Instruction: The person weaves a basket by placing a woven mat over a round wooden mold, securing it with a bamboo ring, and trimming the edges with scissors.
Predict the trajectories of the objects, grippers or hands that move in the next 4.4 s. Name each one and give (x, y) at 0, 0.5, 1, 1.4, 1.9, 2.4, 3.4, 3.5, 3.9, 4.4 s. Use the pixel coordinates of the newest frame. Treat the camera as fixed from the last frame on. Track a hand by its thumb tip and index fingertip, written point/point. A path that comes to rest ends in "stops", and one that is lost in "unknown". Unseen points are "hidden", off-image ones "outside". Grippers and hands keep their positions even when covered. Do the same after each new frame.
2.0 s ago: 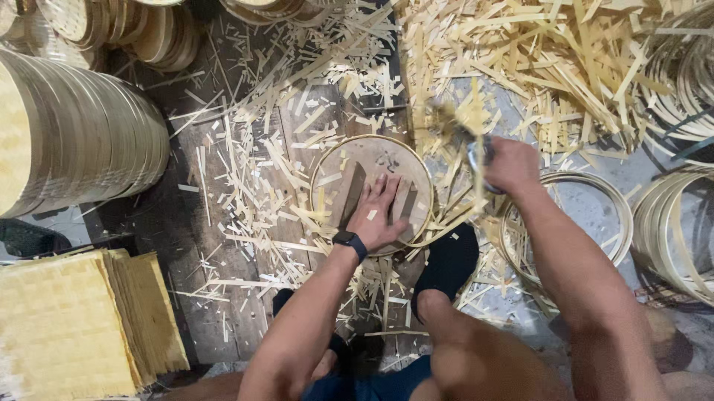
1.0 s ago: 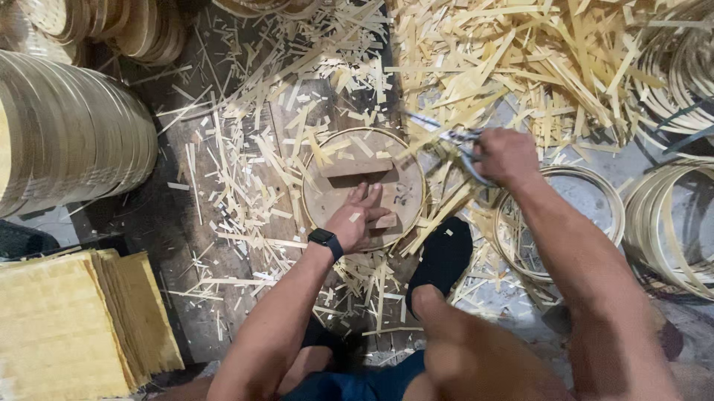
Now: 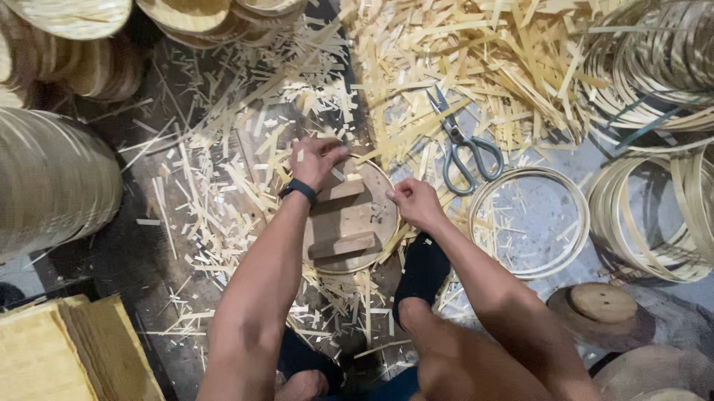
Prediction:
round wooden mold: (344, 214) (342, 201) (347, 193) (341, 194) (344, 178) (356, 171) (363, 188) (348, 175) (366, 149) (327, 130)
round woven bamboo tray: (344, 215) (338, 204) (345, 197) (341, 198) (342, 182) (339, 173) (191, 210) (196, 189) (284, 183) (335, 193)
left hand: (341, 145)/(332, 141) (277, 214)/(277, 217) (293, 208)/(288, 208) (287, 211)/(284, 210) (329, 232)/(329, 226) (298, 222)/(291, 193) (84, 219)/(126, 185) (81, 203)/(116, 186) (182, 169)/(209, 172) (255, 153)/(253, 139)
right hand: (389, 195)/(396, 194) (422, 218)/(428, 216) (515, 128)/(495, 133) (398, 198)/(402, 204) (394, 201)/(398, 208) (378, 182)/(362, 170) (408, 220)/(379, 191) (386, 203)/(362, 181) (403, 172)/(385, 174) (478, 161)/(497, 149)

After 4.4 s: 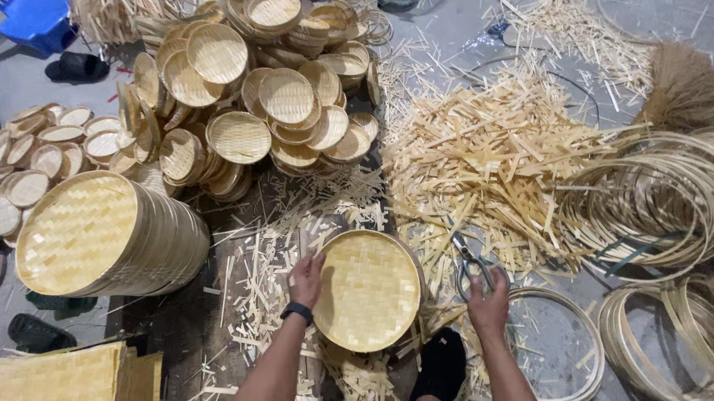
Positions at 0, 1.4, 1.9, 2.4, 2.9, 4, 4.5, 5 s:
round woven bamboo tray: (366, 291) (65, 176) (20, 205) (22, 209) (26, 222) stops
square woven bamboo mat: (56, 376) (56, 376) (56, 376) (56, 376) (56, 376) outside outside (283, 276)
left hand: (318, 254)/(317, 249) (119, 237)/(127, 216) (89, 254)/(86, 232) (83, 252)/(83, 232) (73, 256)/(57, 234) outside outside (286, 338)/(292, 307)
right hand: (471, 280)/(485, 274) (407, 293)/(411, 287) (405, 291)/(409, 286) (401, 289)/(407, 286) (402, 287)/(407, 284) (400, 281)/(407, 282) (404, 283)/(409, 283) (418, 282)/(411, 287)

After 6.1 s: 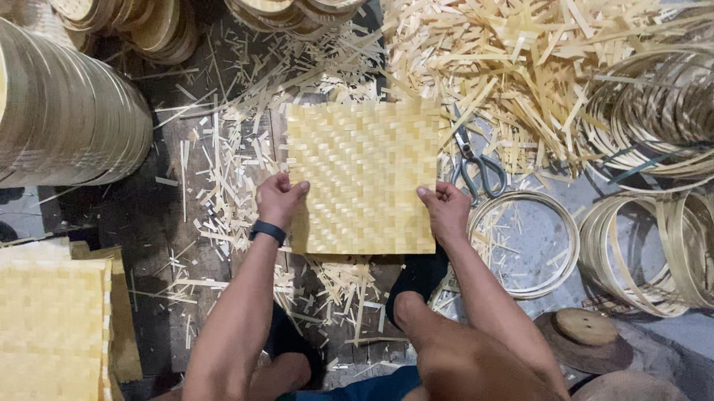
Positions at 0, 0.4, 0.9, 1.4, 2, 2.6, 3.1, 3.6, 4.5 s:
thin bamboo ring: (523, 244) (523, 244) (523, 244) (557, 263) (398, 183) (367, 220) (353, 189) (359, 179) (362, 173)
left hand: (306, 184)/(291, 177) (349, 218)/(372, 202) (357, 250)/(374, 210) (374, 242)/(376, 192) (272, 157)/(299, 175) (265, 166)/(270, 196) (242, 152)/(256, 176) (296, 177)/(290, 162) (301, 172)/(292, 168)
right hand: (420, 190)/(425, 186) (420, 192)/(425, 187) (475, 262)/(494, 255) (512, 272)/(511, 278) (521, 236)/(506, 204) (465, 153)/(459, 194) (464, 145)/(456, 181) (422, 175)/(428, 163) (422, 166)/(430, 157)

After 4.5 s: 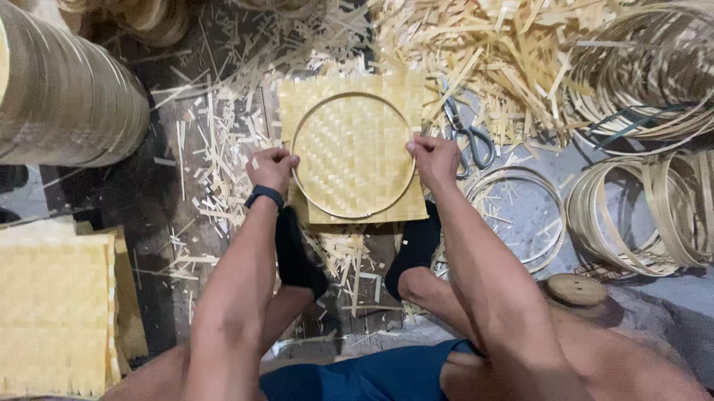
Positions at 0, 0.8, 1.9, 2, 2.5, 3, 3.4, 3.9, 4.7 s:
square woven bamboo mat: (353, 148) (353, 148) (359, 133) (355, 128) (362, 144) (358, 147) (360, 151) (366, 148) (365, 176)
thin bamboo ring: (354, 155) (352, 150) (359, 143) (355, 138) (362, 146) (359, 148) (361, 153) (366, 150) (365, 178)
left hand: (295, 158)/(287, 155) (294, 152)/(289, 152) (353, 77)/(351, 78) (353, 70)/(351, 72) (359, 71)/(356, 78) (361, 79)/(354, 88) (362, 79)/(350, 92) (330, 81)/(326, 75) (300, 134)/(289, 132)
right hand: (410, 144)/(417, 136) (411, 144)/(415, 140) (329, 194)/(328, 169) (338, 202)/(332, 173) (378, 82)/(377, 81) (401, 89)/(402, 112) (400, 83)/(401, 109) (340, 68)/(360, 92) (448, 120)/(455, 112)

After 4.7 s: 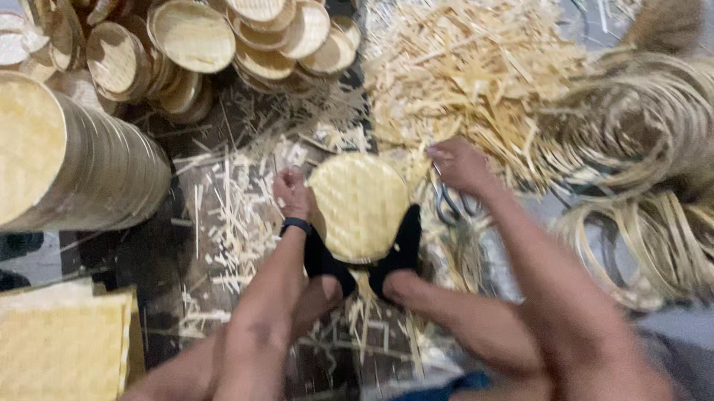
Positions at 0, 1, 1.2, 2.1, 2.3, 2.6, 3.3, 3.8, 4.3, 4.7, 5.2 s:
metal scissors: (444, 192) (444, 192) (444, 192) (444, 192) (444, 192) (444, 192) (443, 200) (416, 197) (419, 200) (408, 187) (410, 185)
square woven bamboo mat: (357, 208) (353, 196) (353, 166) (346, 190) (347, 183) (353, 195) (348, 189) (349, 194) (349, 196) (348, 198) (347, 206)
thin bamboo ring: (357, 211) (353, 198) (353, 170) (343, 195) (345, 188) (350, 200) (343, 191) (343, 196) (344, 196) (345, 197) (346, 203)
left hand: (297, 174)/(287, 173) (300, 186)/(297, 188) (264, 176)/(278, 175) (325, 207)/(302, 177) (324, 209)/(298, 184) (330, 210)/(313, 180) (364, 217)/(362, 186) (358, 220)/(366, 194) (356, 213)/(370, 198) (354, 213)/(367, 207) (359, 239)/(361, 220)
right hand: (428, 154)/(435, 147) (393, 196)/(403, 194) (418, 170)/(417, 175) (357, 194)/(357, 158) (366, 192)/(359, 161) (368, 201)/(369, 176) (434, 221)/(444, 215) (413, 206)/(432, 205) (422, 205)/(437, 207) (417, 193)/(427, 186) (424, 193)/(431, 183)

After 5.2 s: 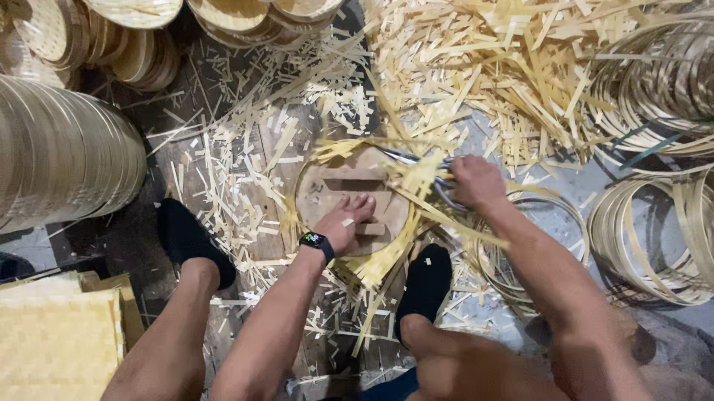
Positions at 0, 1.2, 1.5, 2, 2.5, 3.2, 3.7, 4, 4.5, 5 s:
metal scissors: (430, 169) (421, 171) (421, 176) (414, 172) (410, 170) (408, 168) (409, 167) (397, 167) (394, 163) (393, 162)
round wooden mold: (354, 200) (348, 206) (344, 205) stops
square woven bamboo mat: (355, 205) (346, 208) (342, 206) (340, 205) (339, 206) (337, 202) (341, 200) (340, 202) stops
thin bamboo ring: (354, 200) (348, 206) (344, 205) stops
left hand: (369, 241)/(371, 217) (390, 204)/(341, 174) (383, 218)/(351, 176) (380, 232)/(361, 183) (370, 233)/(373, 191) (362, 238)/(375, 221) (371, 257)/(364, 212) (371, 182)/(318, 185) (382, 197)/(330, 179) (382, 213)/(342, 179)
right hand: (447, 183)/(456, 170) (426, 179)/(439, 165) (438, 184)/(447, 172) (440, 181)/(445, 167) (421, 180)/(440, 169) (419, 180)/(435, 175) (425, 174)/(436, 168) (413, 184)/(431, 171) (415, 173)/(429, 164) (413, 177)/(429, 162)

